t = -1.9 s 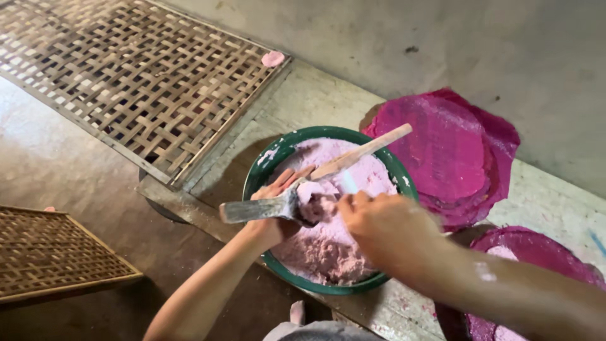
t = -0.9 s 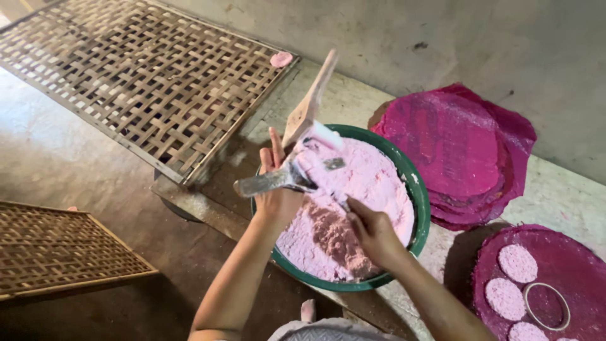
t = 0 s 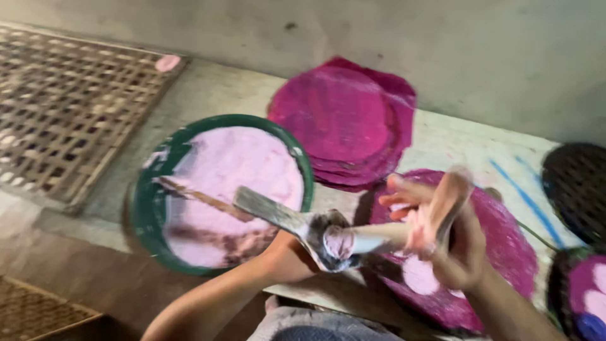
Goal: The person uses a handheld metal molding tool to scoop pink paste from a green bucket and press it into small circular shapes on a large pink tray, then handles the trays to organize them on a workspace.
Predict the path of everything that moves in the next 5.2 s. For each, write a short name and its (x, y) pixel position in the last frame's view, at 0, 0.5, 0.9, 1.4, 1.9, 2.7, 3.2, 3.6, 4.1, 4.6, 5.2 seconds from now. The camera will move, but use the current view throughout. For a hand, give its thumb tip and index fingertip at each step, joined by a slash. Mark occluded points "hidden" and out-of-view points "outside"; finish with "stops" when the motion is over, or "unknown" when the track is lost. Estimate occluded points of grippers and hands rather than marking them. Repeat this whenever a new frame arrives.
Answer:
metal press mold with brass barrel: (327, 242) (445, 284) (511, 256) (469, 259) (477, 231) (469, 225) (449, 225) (461, 221) (494, 218) outside (602, 277)
wooden press plunger: (428, 229) (518, 291) (571, 286) (521, 257) (505, 222) (489, 215) (472, 219) (484, 214) (536, 230) outside outside
thin white ring mold: (424, 243) (424, 243) (434, 243) (445, 231) (445, 231) (445, 231) (445, 231) (445, 231) (445, 231) (474, 221) (473, 188)
round tray with glossy pink liner: (453, 251) (453, 251) (453, 251) (453, 251) (453, 251) (453, 251) (453, 251) (453, 251) (453, 251) (453, 251) (425, 247)
left hand: (340, 263)/(343, 239) (467, 304)/(469, 288) (429, 243)/(437, 234) (441, 191)/(480, 174) (430, 164)/(437, 161) (427, 160)/(434, 161) (413, 157)/(423, 161) (422, 152)/(434, 155) (438, 187)/(454, 170) (457, 252)/(465, 199) (392, 181)/(388, 176)
right hand: (419, 244)/(426, 189) (544, 319)/(528, 242) outside/(532, 289) (548, 295)/(494, 308) (540, 245)/(518, 269) (517, 234)/(517, 262) (495, 240)/(487, 273) (511, 235)/(503, 267) (565, 260)/(513, 256) outside outside/(594, 295)

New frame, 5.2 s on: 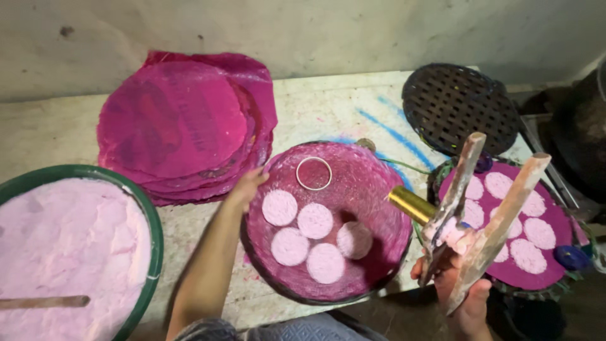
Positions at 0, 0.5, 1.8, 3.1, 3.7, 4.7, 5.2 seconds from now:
metal press mold with brass barrel: (439, 224) (406, 205) (277, 213) (282, 202) (324, 187) (306, 284) outside
wooden press plunger: (489, 242) (451, 223) (290, 195) (294, 188) (353, 191) (349, 285) outside
thin white ring mold: (313, 173) (313, 173) (313, 173) (313, 173) (284, 217) (286, 174) (286, 174)
round tray with glossy pink liner: (328, 221) (336, 212) (324, 205) stops
left hand: (268, 174)/(266, 167) (279, 234)/(255, 203) (195, 166)/(214, 169) (223, 155)/(232, 158) (280, 229)/(287, 181) (348, 309)/(377, 257) outside/(185, 333)
right hand: (494, 288)/(441, 238) (460, 262)/(398, 233) (311, 197)/(331, 226) (318, 187)/(339, 215) (372, 212)/(343, 221) (380, 321)/(380, 260) outside

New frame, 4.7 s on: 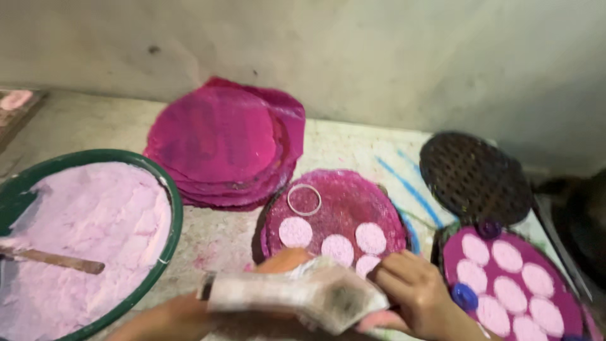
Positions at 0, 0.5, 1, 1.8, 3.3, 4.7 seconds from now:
metal press mold with brass barrel: (303, 289) outside outside outside outside outside
wooden press plunger: (341, 298) (221, 333) outside outside (4, 229) outside
wooden-handled spatula: (47, 259) (47, 259) (47, 259) (17, 247) hidden outside
left hand: (336, 327)/(371, 281) (174, 337)/(188, 312) outside/(8, 295) outside outside outside
right hand: (363, 330)/(372, 276) (213, 335)/(249, 335) outside (19, 248)/(30, 249) outside outside

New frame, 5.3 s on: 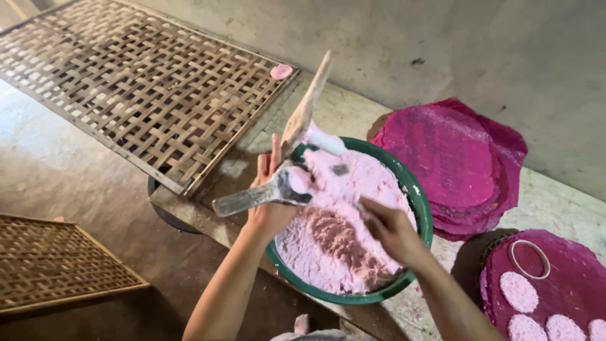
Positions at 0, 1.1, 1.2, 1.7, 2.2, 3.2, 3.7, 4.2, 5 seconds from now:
metal press mold with brass barrel: (289, 186) (491, 311) outside outside outside (589, 318) (586, 285) (551, 266) (554, 263)
wooden press plunger: (301, 125) outside outside outside outside outside outside (582, 261) (583, 263)
wooden-handled spatula: (358, 204) (315, 223) stops
round tray with glossy pink liner: (554, 296) (554, 296) (554, 296) (554, 296) (605, 333) (556, 326) stops
left hand: (300, 190)/(299, 166) (511, 330)/(510, 318) outside outside (500, 273)/(495, 251) (566, 223)/outside (550, 213)/(570, 197) (501, 190)/(514, 189) (506, 186)/(527, 192)
right hand: (362, 220)/(356, 205) outside outside outside outside outside outside outside/(595, 315) outside/(589, 320)

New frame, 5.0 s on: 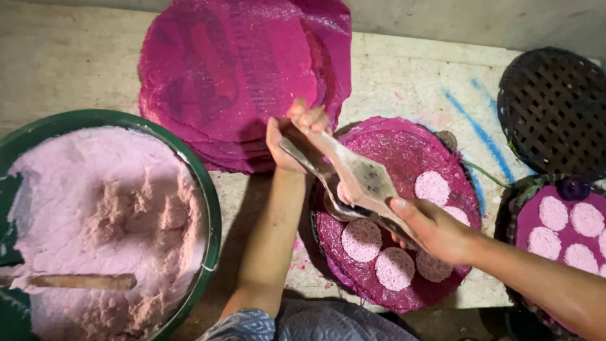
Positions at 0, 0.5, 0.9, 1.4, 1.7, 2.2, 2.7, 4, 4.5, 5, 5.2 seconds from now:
metal press mold with brass barrel: (343, 194) (359, 189) (360, 186) (471, 231) (481, 235) (480, 239) (488, 237) (505, 247) (422, 215) (396, 198) (405, 189)
wooden press plunger: (367, 182) (383, 176) (399, 193) (525, 267) (535, 271) (534, 272) (537, 271) (550, 283) (454, 202) (413, 180) (422, 175)
thin white ring mold: (343, 201) (343, 201) (343, 201) (352, 203) (359, 205) (360, 208) (359, 206) (393, 196) (384, 197) stops
left hand: (272, 121)/(294, 119) (288, 114)/(311, 112) (318, 128)/(334, 124) (351, 218)/(345, 217) (355, 224)/(367, 213) (357, 225)/(371, 209) (352, 229)/(366, 213) (388, 225)/(403, 165) (357, 124)/(394, 139) (330, 125)/(344, 134) (346, 125)/(358, 131)
right hand: (398, 199)/(391, 228) (407, 192)/(400, 217) (424, 227)/(389, 221) (535, 318)/(487, 243) (540, 324)/(476, 254) (533, 323)/(470, 267) (535, 324)/(478, 268) (548, 335)/(488, 271) (474, 212)/(448, 241) (439, 192)/(442, 228) (452, 187)/(454, 212)

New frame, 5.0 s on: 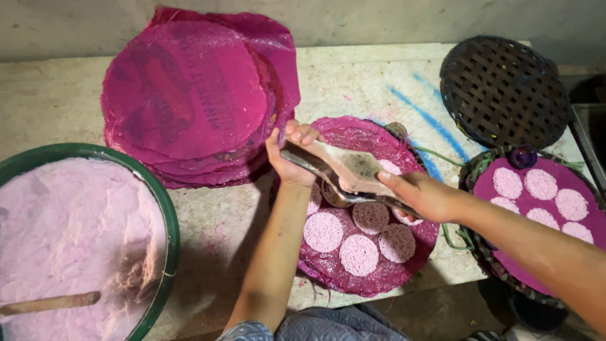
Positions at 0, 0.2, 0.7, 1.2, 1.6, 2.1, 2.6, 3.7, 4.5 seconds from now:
metal press mold with brass barrel: (346, 188) (354, 178) (341, 178) (353, 171) (344, 159) (430, 187) (442, 205) outside outside
wooden press plunger: (358, 169) (367, 163) (353, 165) (366, 160) (371, 165) (458, 197) (469, 214) outside outside
wooden-handled spatula: (40, 306) (40, 306) (40, 306) (40, 306) (40, 306) (40, 306) (40, 306) (40, 306) (9, 261)
thin white ring mold: (339, 189) (339, 189) (339, 189) (339, 189) (339, 189) (345, 186) (352, 157) hidden hidden
left hand: (276, 130)/(288, 135) (291, 128)/(302, 131) (277, 119)/(290, 126) (290, 114)/(301, 120) (319, 142)/(325, 142) (345, 210)/(344, 155) (378, 185)/(380, 114) outside outside
right hand: (382, 175)/(395, 210) (393, 169)/(405, 194) (379, 174)/(382, 199) (388, 164)/(397, 190) (399, 184)/(385, 186) (475, 226)/(430, 218) (460, 243)/(444, 243) outside outside

